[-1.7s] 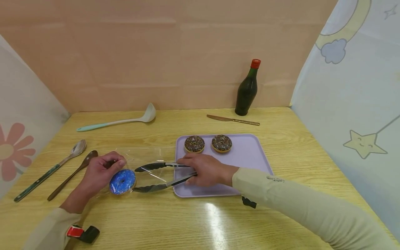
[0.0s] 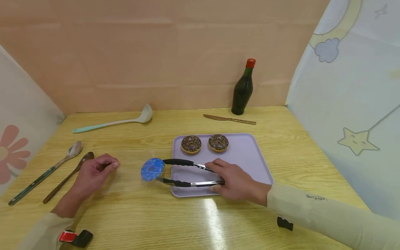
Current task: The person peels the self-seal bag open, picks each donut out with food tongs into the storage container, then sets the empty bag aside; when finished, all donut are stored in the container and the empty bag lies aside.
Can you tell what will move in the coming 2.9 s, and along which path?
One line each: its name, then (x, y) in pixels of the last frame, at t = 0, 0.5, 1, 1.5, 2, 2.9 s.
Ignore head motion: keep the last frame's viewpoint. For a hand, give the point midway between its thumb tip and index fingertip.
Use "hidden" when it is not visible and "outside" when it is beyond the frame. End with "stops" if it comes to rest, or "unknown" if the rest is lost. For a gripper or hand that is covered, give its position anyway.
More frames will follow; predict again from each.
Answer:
blue frosted donut: (153, 169) (174, 165) (210, 149) (242, 142) (243, 143) (244, 144)
black-tipped metal tongs: (193, 174) (213, 175) (248, 168) (276, 163) (273, 163) (285, 152)
right hand: (210, 179) (231, 181) (266, 178) (295, 176) (294, 175) (298, 164)

